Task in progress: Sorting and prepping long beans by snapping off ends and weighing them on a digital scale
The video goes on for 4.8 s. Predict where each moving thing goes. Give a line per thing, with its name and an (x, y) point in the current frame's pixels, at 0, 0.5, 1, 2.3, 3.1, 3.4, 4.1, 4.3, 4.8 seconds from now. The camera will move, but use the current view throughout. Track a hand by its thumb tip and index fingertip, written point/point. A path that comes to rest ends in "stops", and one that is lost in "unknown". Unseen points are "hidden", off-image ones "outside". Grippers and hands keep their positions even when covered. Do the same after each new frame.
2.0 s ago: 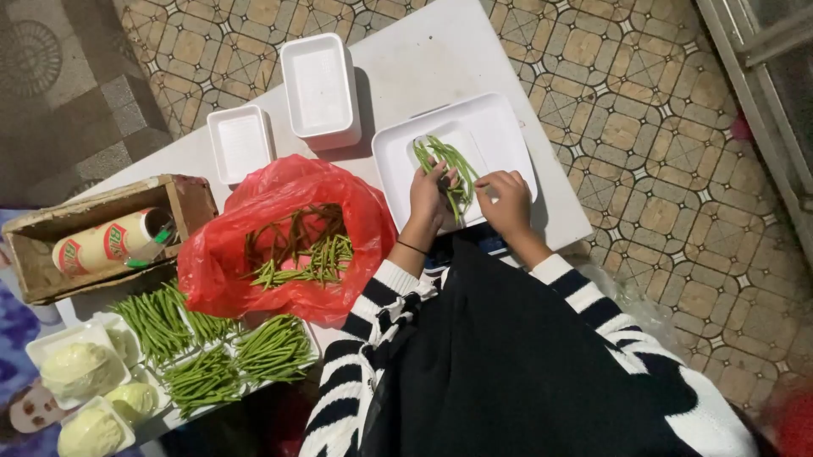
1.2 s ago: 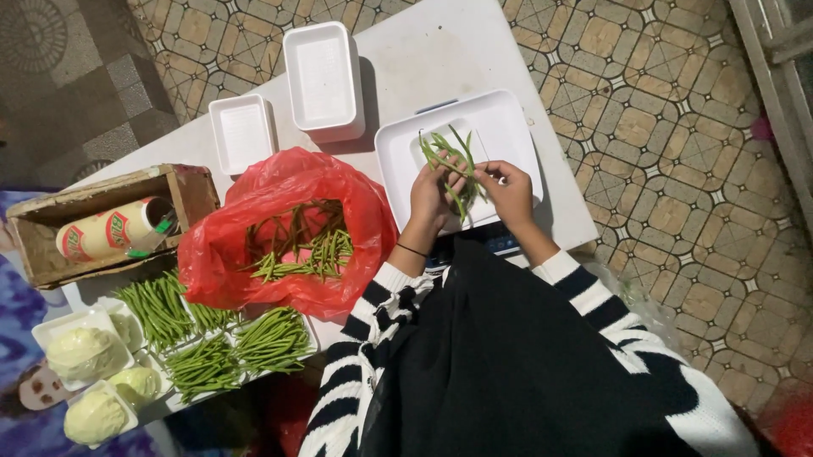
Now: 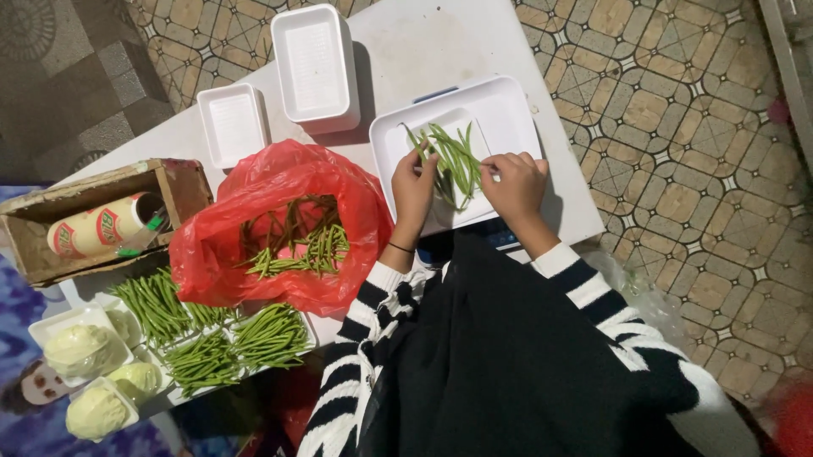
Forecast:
bunch of green beans: (451, 163) (450, 162) (435, 169) stops
small bunch of green beans: hidden hidden hidden hidden hidden hidden (251, 263) (284, 243) (307, 238)
left hand: (434, 155)/(424, 142) (435, 162)/(416, 149) (435, 170)/(423, 164) (325, 244)/(322, 248) (272, 266)/(272, 259) (265, 271)/(259, 261) (255, 270)/(241, 262) (299, 246)/(284, 234) (316, 237)/(310, 229)
right hand: (484, 166)/(484, 165) (480, 159)/(487, 161) (476, 162)/(480, 162) (371, 235)/(361, 234) (318, 262)/(309, 252) (297, 260)/(286, 249) (292, 245)/(293, 236) (291, 251)/(291, 243) (309, 255)/(304, 249)

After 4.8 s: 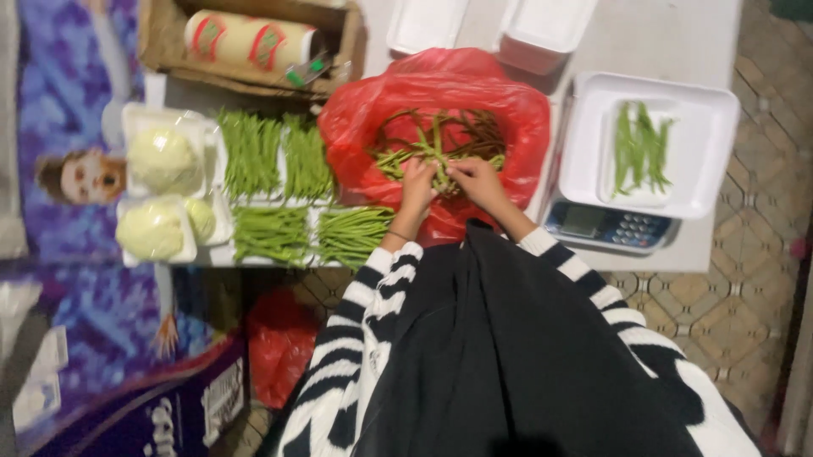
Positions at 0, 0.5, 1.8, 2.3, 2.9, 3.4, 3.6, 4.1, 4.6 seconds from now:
small bunch of green beans: (438, 155) (452, 162) (499, 157) (608, 151) (588, 148) (563, 143) (597, 136) (612, 158) hidden
left hand: (441, 160)/(432, 151) (448, 164)/(450, 159) (498, 153)/(511, 146) (621, 142)/(612, 128) (602, 150)/(594, 137) (577, 141)/(571, 133) (606, 135)/(594, 137) (608, 133)/(602, 137) (491, 129)/(498, 123)
right hand: (444, 170)/(441, 163) (474, 179)/(472, 164) (642, 149)/(645, 136) (617, 160)/(623, 144) (640, 149)/(639, 147) (632, 142)/(643, 130) (619, 142)/(614, 140) (623, 152)/(623, 148) (637, 155)/(639, 146)

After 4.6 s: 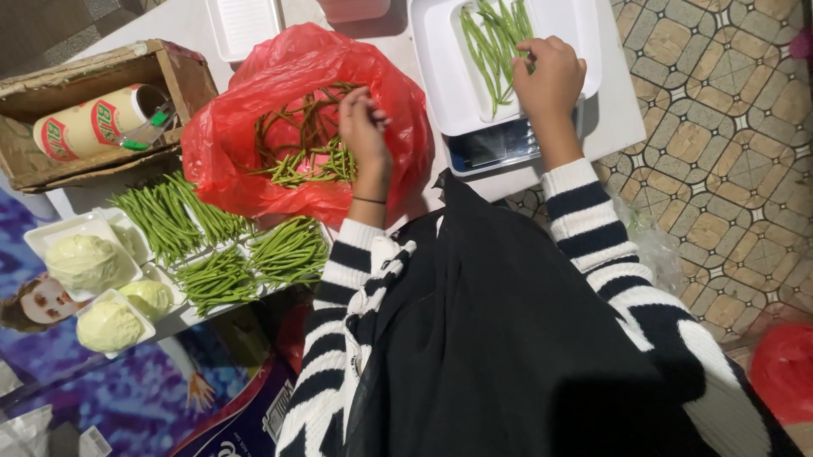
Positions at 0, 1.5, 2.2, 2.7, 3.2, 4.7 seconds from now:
single green bean: hidden (333, 136) (373, 116) (501, 49) (493, 53) hidden
left hand: (363, 99)/(365, 90) (274, 163)/(278, 155) (332, 150)/(328, 140) (339, 143)/(341, 135) (348, 144)/(347, 137) (481, 70)/(469, 60)
right hand: (520, 57)/(518, 46) (340, 139)/(332, 131) (363, 117)/(364, 111) (494, 55)/(509, 39) (489, 57)/(495, 44) (508, 64)/(507, 50)

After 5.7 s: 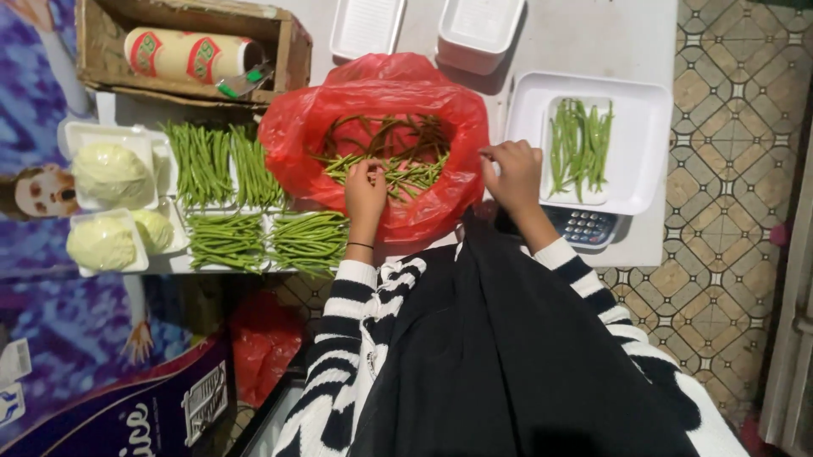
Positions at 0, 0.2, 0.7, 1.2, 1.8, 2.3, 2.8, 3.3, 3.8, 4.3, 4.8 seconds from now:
handful of green beans: hidden hidden hidden hidden hidden (353, 171) (337, 174) (333, 182) (351, 175) (351, 176) (345, 179)
left hand: (380, 172)/(378, 164) (372, 187)/(365, 175) (374, 193)/(367, 180) (374, 197)/(367, 184) (364, 189)/(358, 172) (366, 188)/(367, 182) (339, 176)/(344, 172) (326, 176)/(337, 173) (370, 173)/(367, 171) (353, 171)/(353, 167) (350, 171)/(349, 168)
right hand: (482, 158)/(481, 153) (437, 178)/(437, 172) (411, 186)/(408, 175) (384, 177)/(374, 159) (375, 169)/(361, 146) (341, 177)/(338, 169) (341, 163)/(328, 152) (352, 161)/(353, 156) (358, 181)/(356, 171) (385, 157)/(379, 151) (378, 138)/(383, 133)

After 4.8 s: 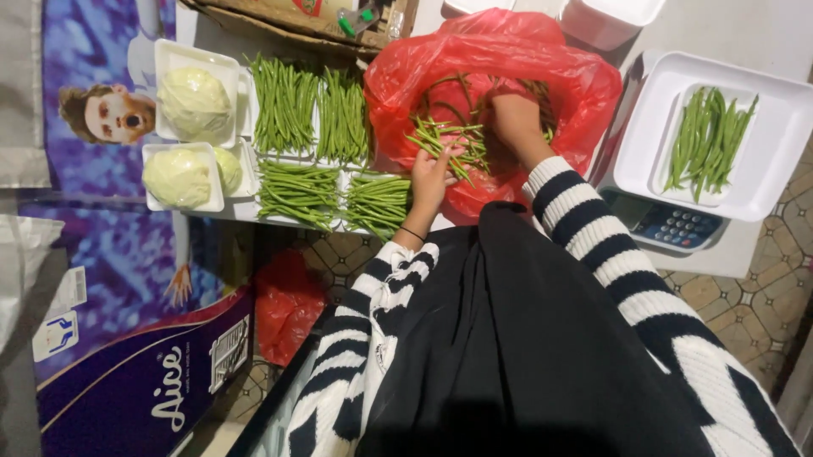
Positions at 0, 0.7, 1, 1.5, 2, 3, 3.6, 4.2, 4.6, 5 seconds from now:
handful of green beans: (442, 152) (487, 149) (491, 149) (584, 151) (737, 156) (731, 151) (734, 156) hidden hidden hidden
left hand: (451, 145)/(447, 142) (486, 158)/(483, 149) (504, 169)/(503, 156) (587, 165)/(584, 152) (754, 160)/(733, 148) (732, 153)/(707, 152) (753, 154)/(726, 139) (751, 150)/(718, 147) (740, 147)/(709, 133) (718, 155)/(703, 142)
right hand: (482, 113)/(488, 108) (512, 147)/(515, 126) (502, 154)/(507, 137) (607, 158)/(613, 144) (743, 172)/(770, 146) (752, 178)/(774, 151) (760, 168)/(780, 153) (771, 165)/(780, 155) (786, 167)/(791, 157) (771, 170)/(772, 162)

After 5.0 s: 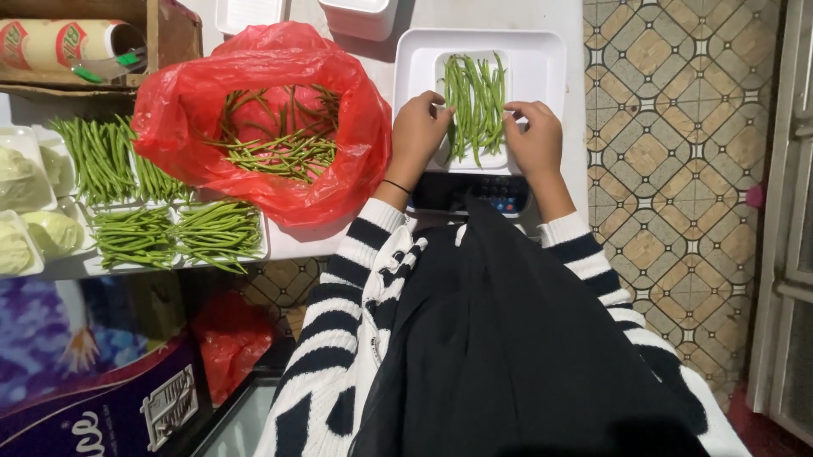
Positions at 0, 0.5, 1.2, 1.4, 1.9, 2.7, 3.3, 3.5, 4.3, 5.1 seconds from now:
few thin green beans: hidden hidden hidden hidden hidden (270, 156) (257, 163) (253, 145) (263, 147) (255, 151)
left hand: (453, 111)/(444, 102) (357, 110)/(361, 97) (281, 153)/(276, 144) (280, 166)/(271, 150) (268, 175)/(265, 162) (274, 161)/(273, 148) (263, 165)/(261, 156) (264, 156)/(264, 147) (275, 158)/(275, 153) (265, 161)/(265, 155)
right hand: (507, 114)/(504, 106) (511, 114)/(504, 104) (403, 126)/(392, 120) (334, 154)/(324, 146) (313, 141)/(310, 135) (259, 132)/(255, 117) (274, 135)/(275, 127) (271, 122)/(275, 115) outside/(50, 374) outside/(28, 429)

